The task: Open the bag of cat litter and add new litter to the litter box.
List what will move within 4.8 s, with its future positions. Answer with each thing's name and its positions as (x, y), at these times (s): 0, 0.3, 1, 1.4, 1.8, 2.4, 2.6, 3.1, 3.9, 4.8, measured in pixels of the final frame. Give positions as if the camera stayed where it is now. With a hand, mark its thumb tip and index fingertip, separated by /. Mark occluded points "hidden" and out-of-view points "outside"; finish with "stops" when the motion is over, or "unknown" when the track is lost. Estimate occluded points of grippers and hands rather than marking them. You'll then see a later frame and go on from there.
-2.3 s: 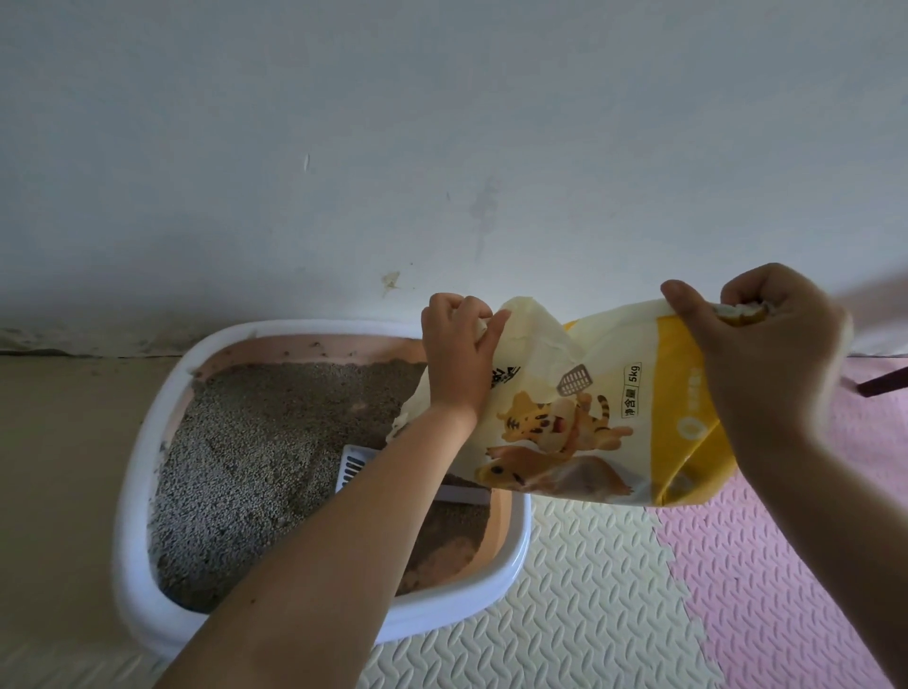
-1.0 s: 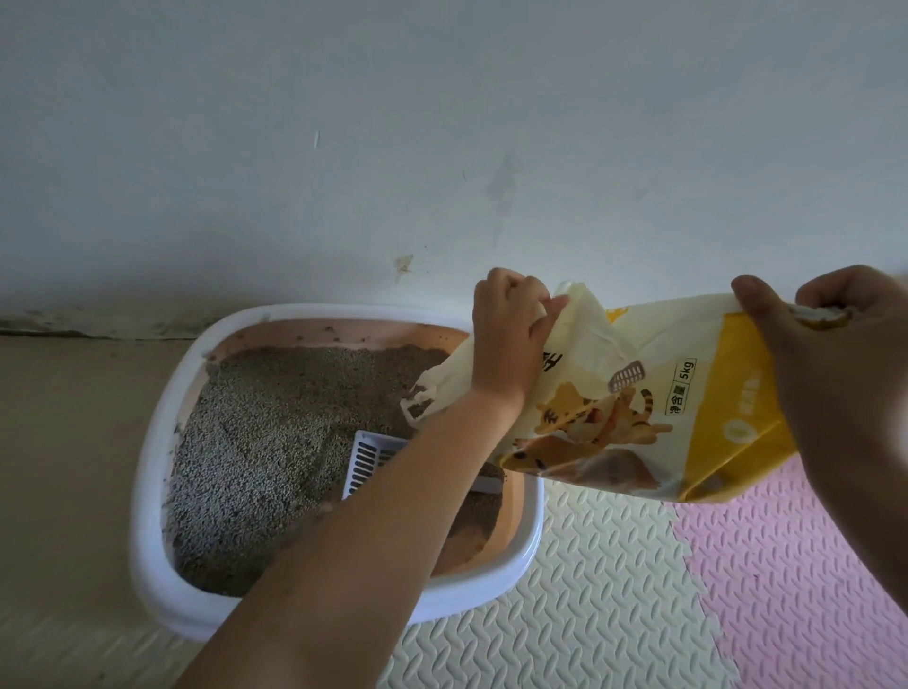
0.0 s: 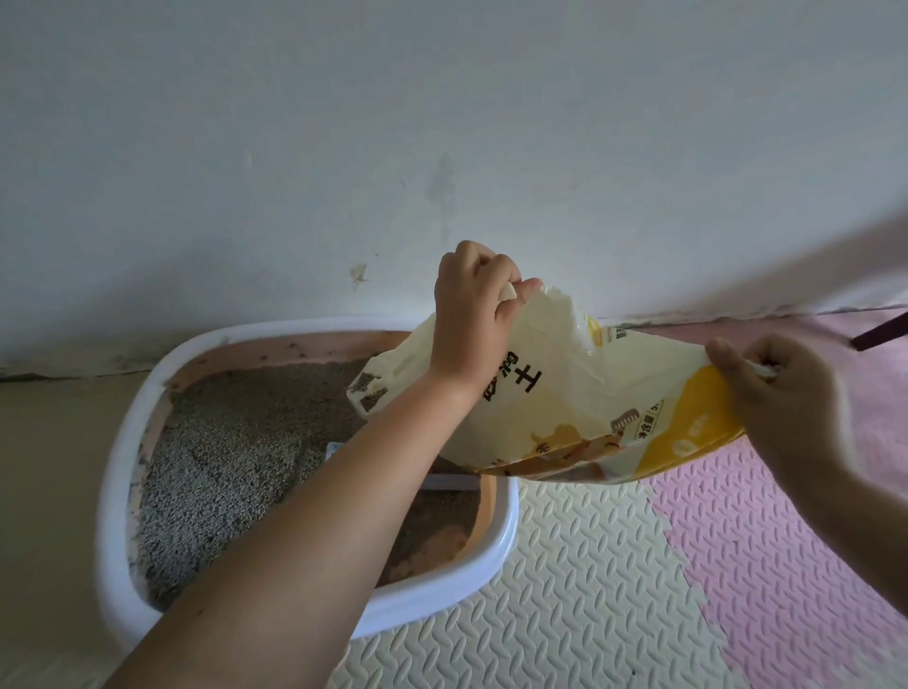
yellow and cream cat litter bag: (553, 393) (562, 412) (568, 433) (555, 435) (551, 433) (546, 431) (537, 428) (550, 424) (596, 421) (605, 423)
left hand: (523, 285)/(505, 293) (551, 295)/(526, 301) (573, 316)/(553, 320) (576, 321)/(555, 323) (568, 333)/(550, 280) (494, 352)/(473, 318) (481, 322)/(458, 332) (524, 302)/(504, 308) (464, 353)/(426, 272) (494, 363)/(481, 332)
right hand: (711, 341)/(732, 383) (708, 379)/(723, 418) (664, 403)/(679, 382) (553, 358)/(563, 328) (567, 350)/(579, 367) (566, 353)/(575, 368) (559, 352)/(565, 360) (538, 317)/(544, 298) (664, 338)/(671, 327) (698, 342)/(705, 332)

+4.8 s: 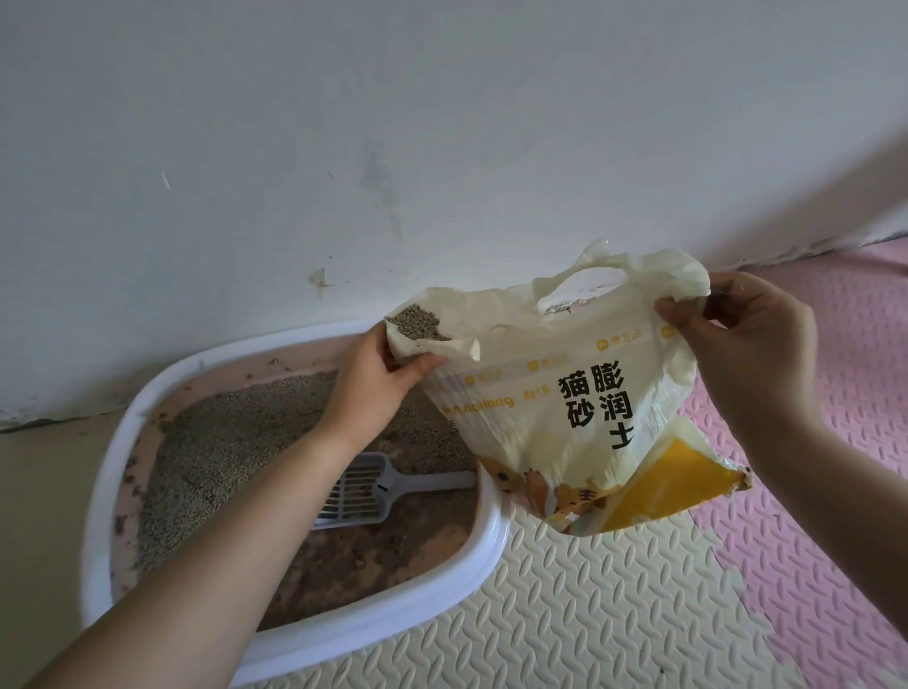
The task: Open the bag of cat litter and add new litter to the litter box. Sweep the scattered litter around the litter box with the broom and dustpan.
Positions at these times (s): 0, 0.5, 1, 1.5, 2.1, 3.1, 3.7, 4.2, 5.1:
yellow and cream cat litter bag: (567, 405) (599, 397) (651, 398) (701, 443) (700, 431) (547, 283) (552, 276) (538, 325) (538, 325)
left hand: (444, 354)/(430, 322) (505, 325)/(484, 299) (618, 296)/(582, 285) (730, 357)/(682, 312) (712, 352)/(694, 334) (505, 196)/(493, 211) (541, 251)/(517, 193) unknown
right hand: (660, 300)/(665, 286) (734, 298)/(752, 291) (848, 305)/(860, 303) outside outside/(905, 396) (664, 198)/(652, 227) (605, 257)/(648, 211) unknown

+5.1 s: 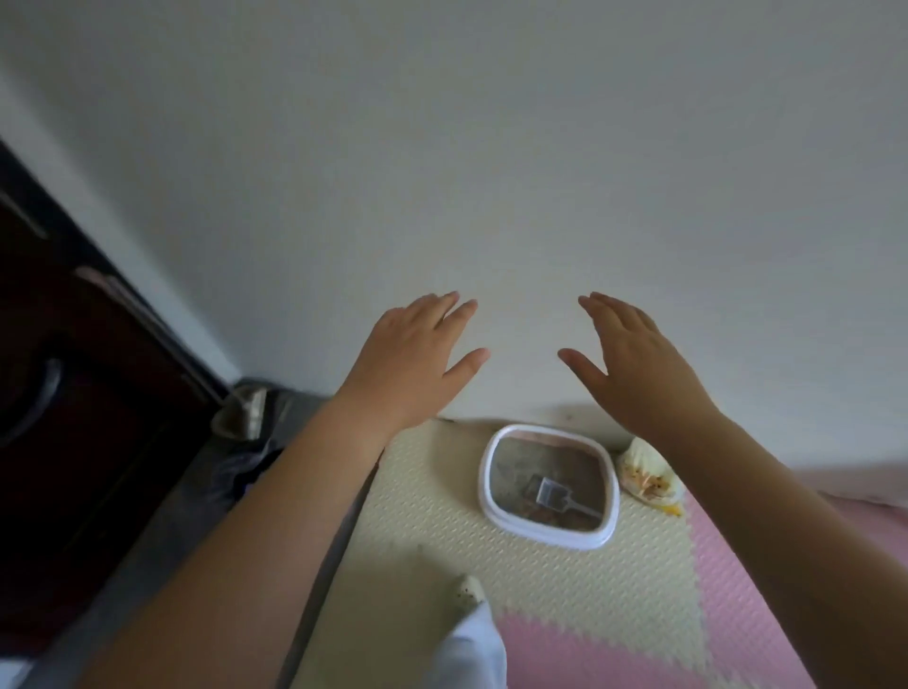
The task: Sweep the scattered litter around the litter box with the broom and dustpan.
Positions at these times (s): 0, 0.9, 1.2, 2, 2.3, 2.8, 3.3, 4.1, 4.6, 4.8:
long-handled broom: (191, 362) (191, 362) (191, 362) (191, 362) (191, 362) (201, 365) (222, 372) (244, 365) (279, 362) (302, 372)
pink long-handled dustpan: (234, 416) (234, 416) (234, 416) (234, 416) (234, 416) (99, 308) (107, 313) (113, 306) (143, 305) (172, 315)
left hand: (485, 349)/(470, 299) outside (20, 367)/(11, 341) (38, 269)/(23, 244) (76, 273)/(72, 250) (90, 291)/(99, 274) (95, 294)/(96, 296) (99, 292)/(93, 294) (119, 287)/(97, 284) (141, 290)/(134, 292)
right hand: (563, 349)/(586, 297) (91, 395)/(115, 345) (104, 342)/(127, 306) (64, 256)/(73, 233) (87, 266)/(102, 252) (110, 278)/(119, 277) (149, 298)/(147, 294) (175, 289)/(178, 287) (202, 284)/(204, 280) (226, 297)/(227, 293)

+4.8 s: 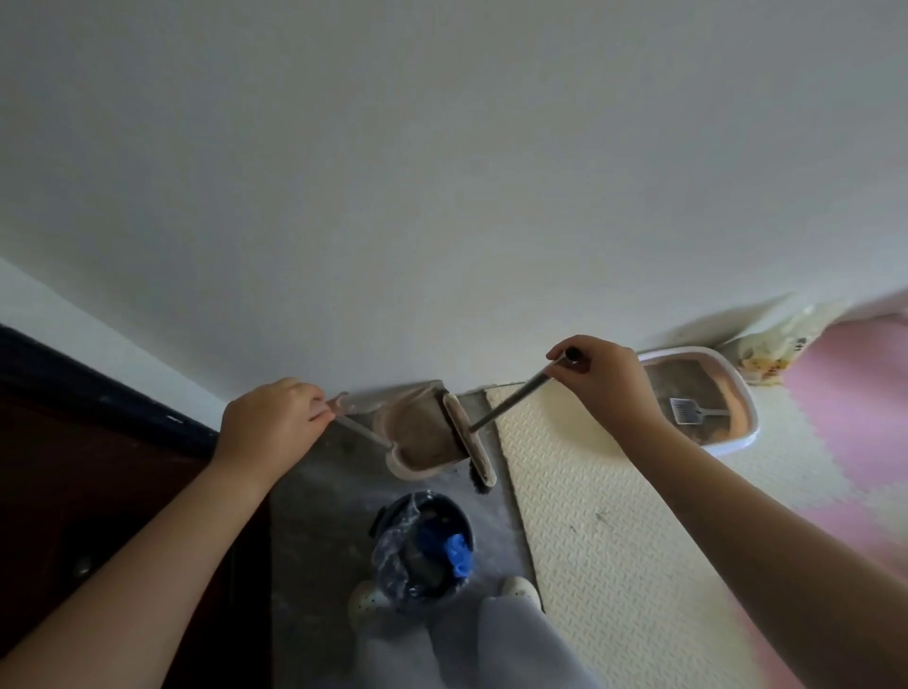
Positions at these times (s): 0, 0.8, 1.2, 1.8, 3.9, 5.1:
long-handled broom: (498, 411) (677, 491) (719, 470) (699, 447) (731, 484) (651, 386)
pink long-handled dustpan: (418, 430) (642, 548) (761, 528) (868, 597) outside hidden
left hand: (328, 410)/(317, 420) (575, 492)/(560, 480) (681, 508)/(664, 504) (803, 639)/(803, 672) outside unknown
right hand: (549, 370)/(550, 362) (867, 528)/(865, 517) outside outside/(907, 429) outside (829, 354)/(823, 366)

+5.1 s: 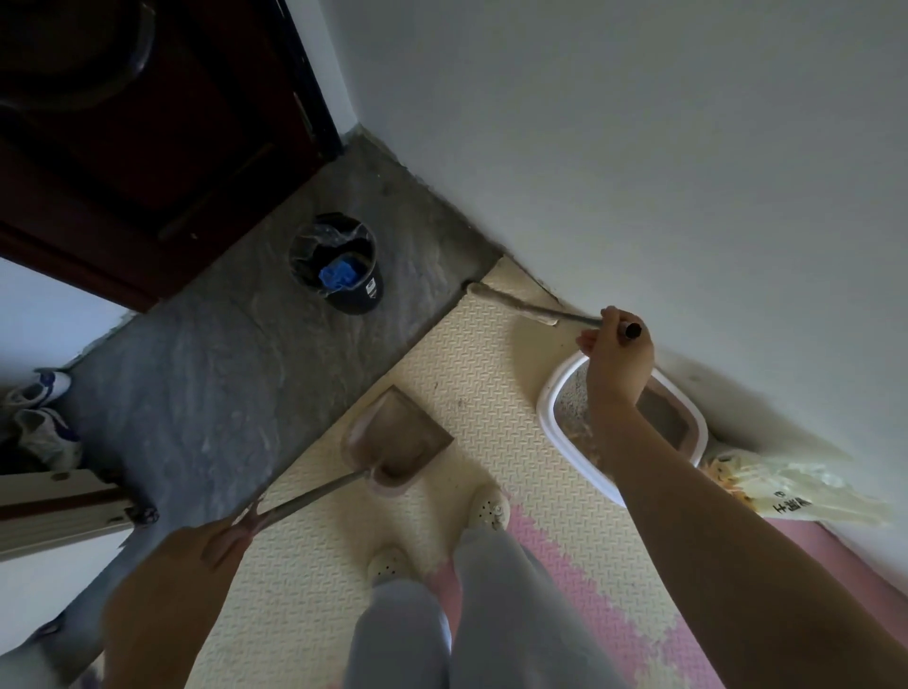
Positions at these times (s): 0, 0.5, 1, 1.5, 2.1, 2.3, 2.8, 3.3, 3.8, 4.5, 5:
long-handled broom: (560, 315) (529, 350) (467, 426) (433, 456) (450, 452) (459, 435) (438, 443) (409, 482) (389, 489) (395, 466) (460, 432)
pink long-handled dustpan: hidden (384, 444) (314, 496) (272, 520) (299, 513) (306, 510) (309, 515) (282, 544) (267, 547) (285, 528) (318, 507)
right hand: (616, 311)/(600, 315) (534, 400)/(533, 390) (467, 495)/(466, 486) (428, 537)/(457, 522) (457, 530)/(459, 522) (471, 515)/(472, 514) (430, 546)/(443, 509) (393, 580)/(411, 541) (366, 561)/(367, 548) (392, 512)/(393, 517) (456, 468)/(456, 473)

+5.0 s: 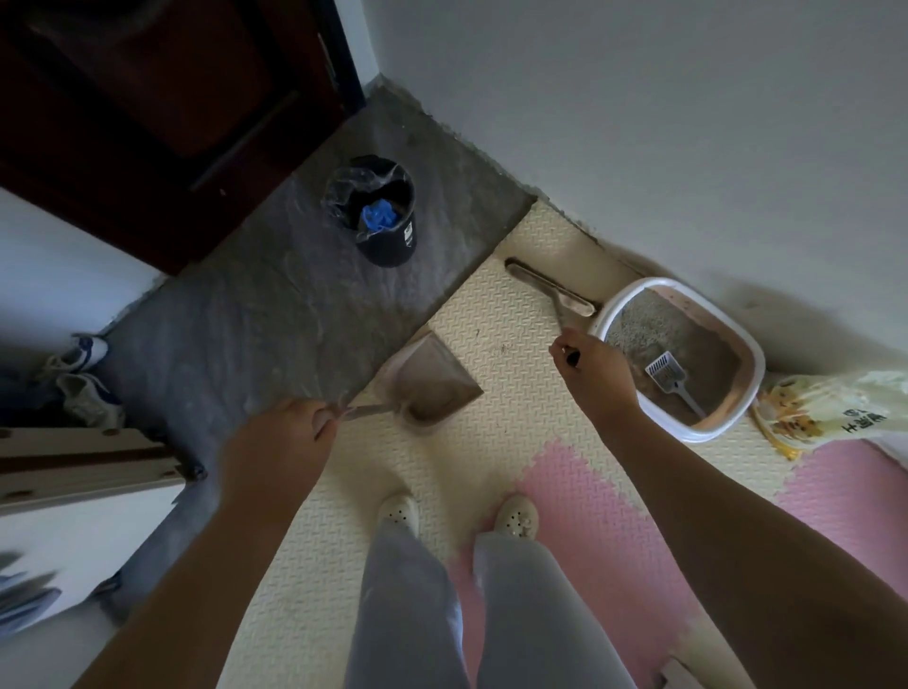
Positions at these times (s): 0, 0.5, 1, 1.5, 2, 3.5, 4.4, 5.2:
long-handled broom: (560, 313) (522, 335) (402, 409) (421, 408) (493, 379) (417, 440) (428, 413) (397, 467)
pink long-handled dustpan: (427, 384) (403, 385) (327, 416) (340, 418) (370, 434) (355, 447) (322, 456) (320, 480)
left hand: (336, 419)/(319, 433) (341, 383)/(316, 403) (300, 369)/(284, 376) (310, 374)/(306, 368) (336, 405)/(319, 408) (320, 430)/(310, 426) (287, 464)/(272, 452) (288, 463)/(278, 451)
right hand: (559, 350)/(557, 357) (526, 364)/(518, 379) (423, 429)/(415, 430) (468, 439)/(461, 428) (511, 408)/(502, 408) (423, 478)/(420, 478) (462, 417)/(463, 420) (466, 465)/(458, 472)

